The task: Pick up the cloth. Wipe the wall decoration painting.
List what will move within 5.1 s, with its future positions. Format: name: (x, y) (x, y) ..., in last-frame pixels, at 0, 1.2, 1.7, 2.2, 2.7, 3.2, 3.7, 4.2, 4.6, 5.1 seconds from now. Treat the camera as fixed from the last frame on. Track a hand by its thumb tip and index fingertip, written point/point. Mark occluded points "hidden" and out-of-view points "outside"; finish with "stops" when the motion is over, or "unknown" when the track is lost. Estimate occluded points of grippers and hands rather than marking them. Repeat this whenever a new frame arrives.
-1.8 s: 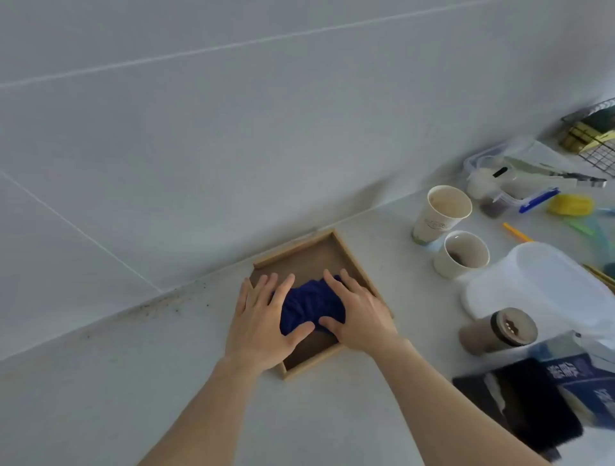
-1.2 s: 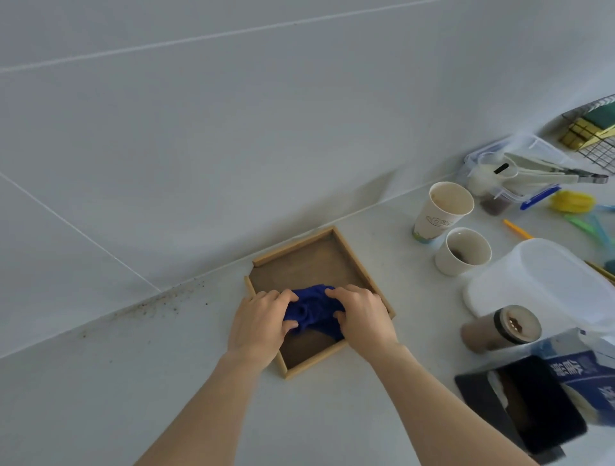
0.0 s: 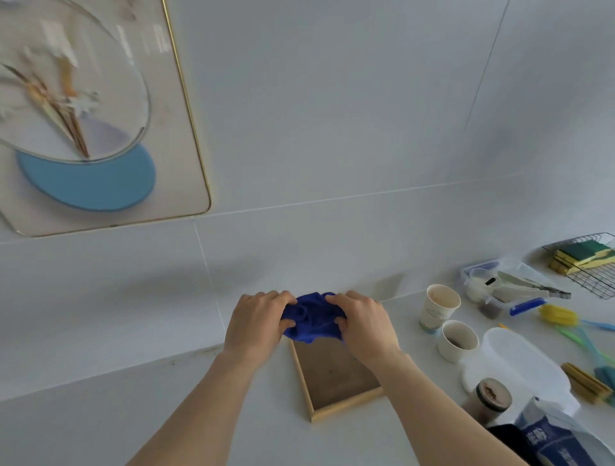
dark blue cloth: (313, 316) (80, 250) (39, 148) (136, 116) (133, 50) (136, 65) (173, 141) (189, 171) (192, 154) outside
left hand: (291, 312)/(293, 295) (66, 223)/(66, 197) (68, 156)/(50, 111) (47, 117)/(29, 73) (101, 104)/(66, 44) (108, 104)/(72, 49) stops
right hand: (342, 315)/(326, 293) (137, 246)/(101, 209) (34, 121)/(46, 136) (146, 110)/(152, 89) (154, 87)/(136, 25) (140, 91)/(140, 57) (192, 164)/(159, 136) (224, 195)/(188, 168) (204, 173)/(193, 148) outside

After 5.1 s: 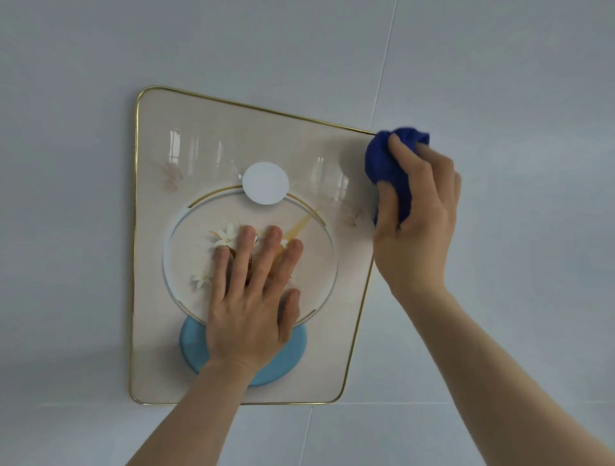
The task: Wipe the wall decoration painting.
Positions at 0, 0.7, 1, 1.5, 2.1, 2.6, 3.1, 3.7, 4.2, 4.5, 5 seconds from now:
dark blue cloth: (392, 165) (347, 177) (346, 208) (349, 256) (357, 300) (377, 343) (384, 344) (192, 109) (166, 132) (169, 145) (172, 182)
left hand: (289, 284)/(287, 239) (289, 284)/(287, 239) (288, 285)/(286, 240) (288, 284)/(286, 239) (289, 286)/(286, 240) (289, 288)/(287, 240) (247, 266)/(250, 231) (133, 214)/(70, 134) (168, 225)/(106, 146) (169, 226)/(108, 146) (169, 231)/(110, 148)
right hand: (392, 187)/(399, 147) (356, 199)/(346, 174) (354, 227)/(345, 207) (369, 276)/(343, 255) (387, 316)/(349, 302) (411, 398)/(375, 355) (395, 305)/(371, 302) (207, 144)/(191, 92) (189, 166)/(164, 126) (203, 180)/(164, 141) (193, 194)/(171, 179)

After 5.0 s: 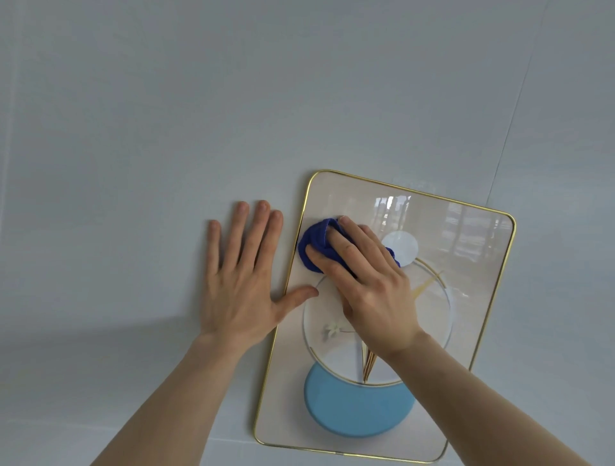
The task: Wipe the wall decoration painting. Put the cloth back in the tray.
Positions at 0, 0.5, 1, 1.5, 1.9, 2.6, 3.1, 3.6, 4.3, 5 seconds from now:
dark blue cloth: (326, 245) (353, 305) (384, 374) (437, 450) outside outside outside outside outside outside
left hand: (313, 285)/(272, 213) (314, 285)/(272, 213) (314, 285)/(272, 213) (315, 287)/(266, 216) (379, 445)/(358, 387) outside outside outside outside outside
right hand: (347, 257)/(323, 242) (374, 317)/(350, 303) (418, 392)/(380, 382) outside outside outside outside outside outside outside

